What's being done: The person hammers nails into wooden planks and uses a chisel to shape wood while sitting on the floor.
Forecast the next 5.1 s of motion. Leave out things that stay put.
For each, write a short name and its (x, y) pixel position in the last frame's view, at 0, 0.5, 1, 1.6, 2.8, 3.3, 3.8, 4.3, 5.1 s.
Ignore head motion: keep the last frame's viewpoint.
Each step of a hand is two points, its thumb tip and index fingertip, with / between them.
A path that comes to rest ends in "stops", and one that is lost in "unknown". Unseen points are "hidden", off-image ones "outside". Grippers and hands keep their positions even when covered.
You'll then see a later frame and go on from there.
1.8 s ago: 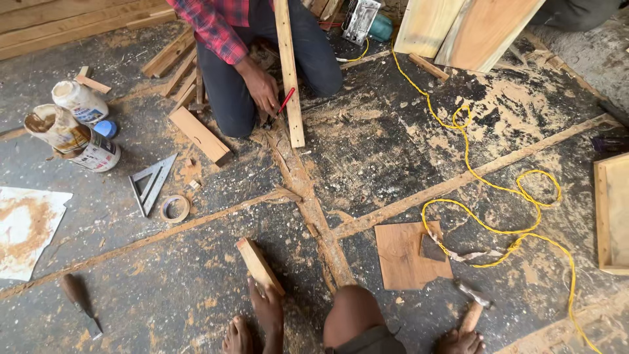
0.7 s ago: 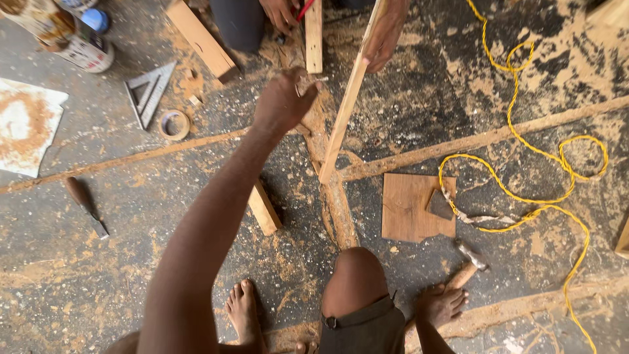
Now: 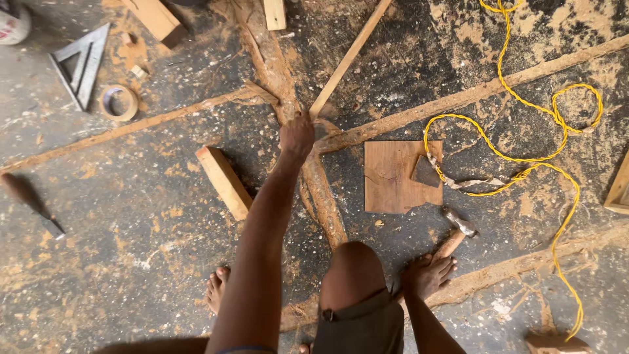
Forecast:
long pale wooden plank with nails and a reddish end: (354, 52) (187, 181) (125, 214) (190, 265) (189, 274) (169, 292) (156, 304) (170, 297) (182, 284)
short wooden block: (225, 183) (225, 183) (197, 188) (200, 215) stops
ball-peen hammer with wooden handle: (442, 253) (449, 275) (449, 275) (449, 275) (327, 208) (247, 209) (245, 222) (249, 222) (231, 251)
left hand: (306, 121)/(304, 114) (140, 238)/(135, 216) (102, 306)/(91, 297) (144, 319)/(146, 298) (238, 248)/(223, 225) (221, 263)/(211, 238) (209, 271)/(198, 250) (225, 263)/(207, 236) (242, 242)/(223, 222)
right hand: (432, 254)/(453, 255) (446, 250)/(478, 257) (237, 213)/(242, 182) (408, 253)/(431, 240) (344, 226)/(353, 191) (291, 221)/(265, 198) (283, 232)/(262, 209) (290, 228)/(261, 211) (278, 237)/(240, 250)

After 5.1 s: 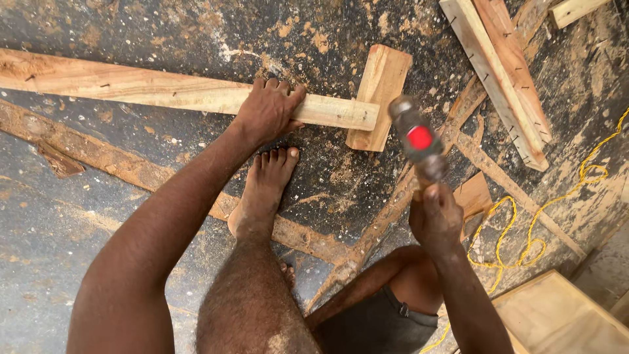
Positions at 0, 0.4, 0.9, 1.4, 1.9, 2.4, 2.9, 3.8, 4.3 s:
long pale wooden plank with nails and a reddish end: (182, 91) (182, 81) (186, 82) (197, 91) (201, 95) (198, 95) (197, 97) (194, 85) (193, 76)
ball-peen hammer with wooden handle: (427, 182) (432, 146) (429, 152) (406, 167) (411, 181) (406, 159) (409, 160) (438, 177) (423, 138)
left hand: (300, 128)/(295, 89) (306, 125)/(299, 88) (309, 125)/(313, 82) (302, 129)/(302, 90) (307, 128)/(300, 92) (307, 130)/(296, 100) (306, 127)/(305, 90) (302, 123)/(291, 88) (306, 121)/(298, 86)
right hand: (417, 190)/(432, 188) (427, 174)/(435, 151) (424, 176)/(428, 155) (396, 177)/(400, 167) (400, 190)/(418, 180) (398, 177)/(413, 155) (398, 178)/(419, 156) (426, 189)/(449, 182) (423, 171)/(424, 147)

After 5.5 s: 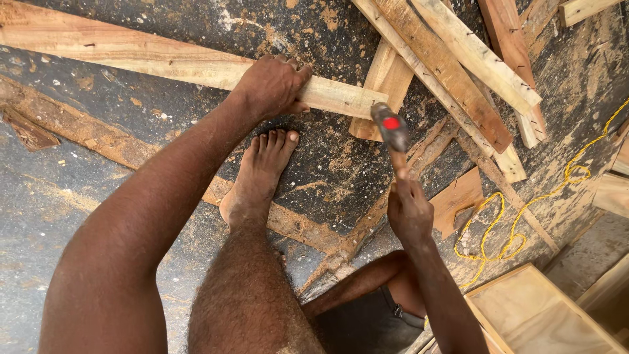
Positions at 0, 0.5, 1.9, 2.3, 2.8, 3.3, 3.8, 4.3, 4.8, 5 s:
long pale wooden plank with nails and a reddish end: (189, 63) (187, 59) (154, 24) (192, 59) (209, 97) (210, 90) (215, 90) (209, 76) (207, 74) (206, 71)
ball-peen hammer with wooden handle: (400, 167) (421, 162) (433, 170) (429, 163) (433, 173) (391, 177) (399, 170) (412, 135) (410, 135) (427, 168)
left hand: (304, 112)/(299, 71) (304, 109)/(296, 70) (172, 33)/(153, 33) (191, 65)/(194, 71) (226, 129)/(226, 143) (266, 112)/(262, 71) (269, 110)/(262, 69) (281, 106)/(265, 62) stops
right hand: (394, 186)/(399, 167) (408, 184)/(428, 160) (420, 185)/(443, 156) (415, 181)/(443, 155) (420, 187)/(446, 166) (381, 184)/(386, 172) (388, 181)/(398, 165) (408, 163)/(413, 132) (405, 163)/(409, 139) (413, 171)/(434, 160)

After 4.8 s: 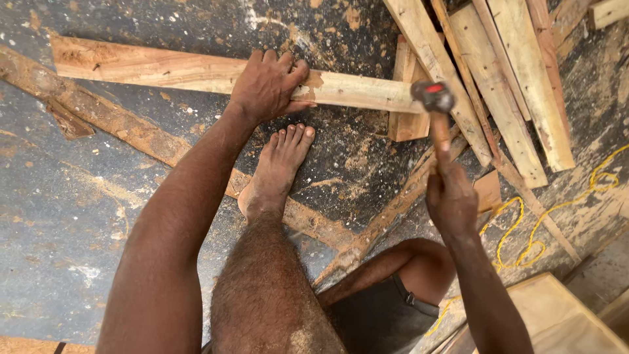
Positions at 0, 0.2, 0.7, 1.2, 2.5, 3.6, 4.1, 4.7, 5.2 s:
long pale wooden plank with nails and a reddish end: (238, 78) (237, 76) (238, 79) (240, 89) (294, 120) (360, 156) (360, 156) (360, 156) (373, 159)
ball-peen hammer with wooden handle: (441, 143) (457, 181) (429, 182) (404, 145) (439, 190) (408, 246) (419, 222) (419, 222) (432, 262)
left hand: (310, 110)/(297, 65) (309, 107)/(297, 63) (307, 110)/(292, 67) (304, 113)/(288, 70) (314, 140)/(301, 102) (251, 181)/(277, 155) (229, 174)/(239, 152) (86, 228)/(62, 209) (371, 181)/(378, 112)
right hand: (434, 171)/(440, 148) (442, 183)/(466, 176) (419, 176)/(412, 173) (400, 163)/(408, 139) (436, 198)/(455, 182) (427, 212)/(428, 206) (462, 232)/(468, 229) (436, 225)/(448, 221) (427, 272)/(420, 270)

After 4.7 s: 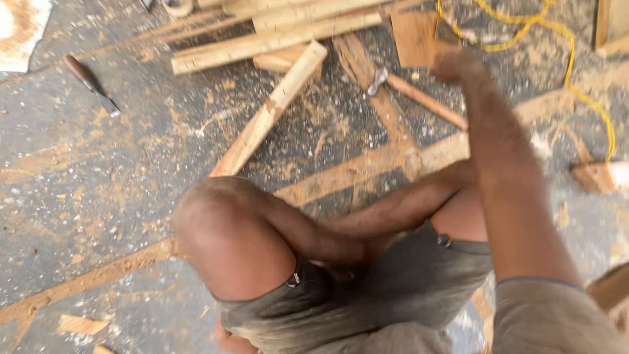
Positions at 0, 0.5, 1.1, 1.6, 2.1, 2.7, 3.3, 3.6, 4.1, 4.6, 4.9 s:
long pale wooden plank with nails and a reddish end: (258, 128) (257, 126) (237, 107) (250, 111) (247, 122) (243, 122) (243, 130) stops
short wooden block: (283, 59) (283, 59) (288, 46) (301, 90) (297, 89) (291, 96) stops
ball-peen hammer with wooden handle: (421, 97) (453, 102) (474, 117) (474, 117) (474, 117) (465, 117) (455, 116) (379, 84) (339, 64) (355, 59) (310, 95)
left hand: (211, 288)/(201, 291) (268, 133)/(232, 113) (259, 113)/(240, 89) (267, 120)/(253, 87) (264, 119)/(262, 97) (270, 134)/(258, 98) (273, 132)/(248, 115) (277, 130)/(248, 114) (280, 130)/(254, 117) stops
right hand: (431, 82)/(439, 68) (459, 111)/(463, 117) (311, 70)/(330, 31) (318, 114)/(328, 116) (313, 128)/(326, 100) (454, 133)/(485, 113) (452, 141)/(460, 140) (387, 119)/(403, 80) (353, 114)/(351, 76) (363, 113)/(361, 76) (344, 131)/(334, 102)

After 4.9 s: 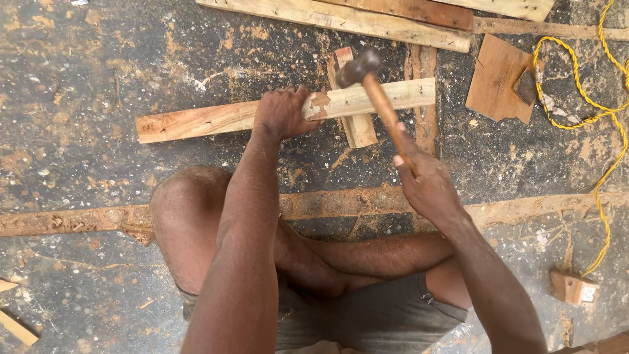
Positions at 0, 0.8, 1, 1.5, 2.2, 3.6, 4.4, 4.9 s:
long pale wooden plank with nails and a reddish end: (286, 110) (280, 106) (283, 105) (321, 95) (323, 110) (324, 114) (317, 108) (325, 117)
ball-peen hammer with wooden handle: (389, 118) (381, 133) (389, 139) (462, 184) (426, 163) (390, 143) (372, 136) (382, 143)
left hand: (322, 128)/(300, 97) (320, 123)/(295, 99) (317, 133)/(304, 78) (308, 119)/(312, 83) (326, 131)/(320, 90) (327, 131)/(323, 92) (317, 127)/(308, 79) (233, 175)/(214, 131)
right hand: (401, 166)/(405, 131) (391, 172)/(388, 137) (398, 177)/(404, 144) (443, 206)/(474, 177) (417, 196)/(434, 167) (389, 171)/(397, 143) (379, 172)/(381, 137) (388, 175)/(392, 140)

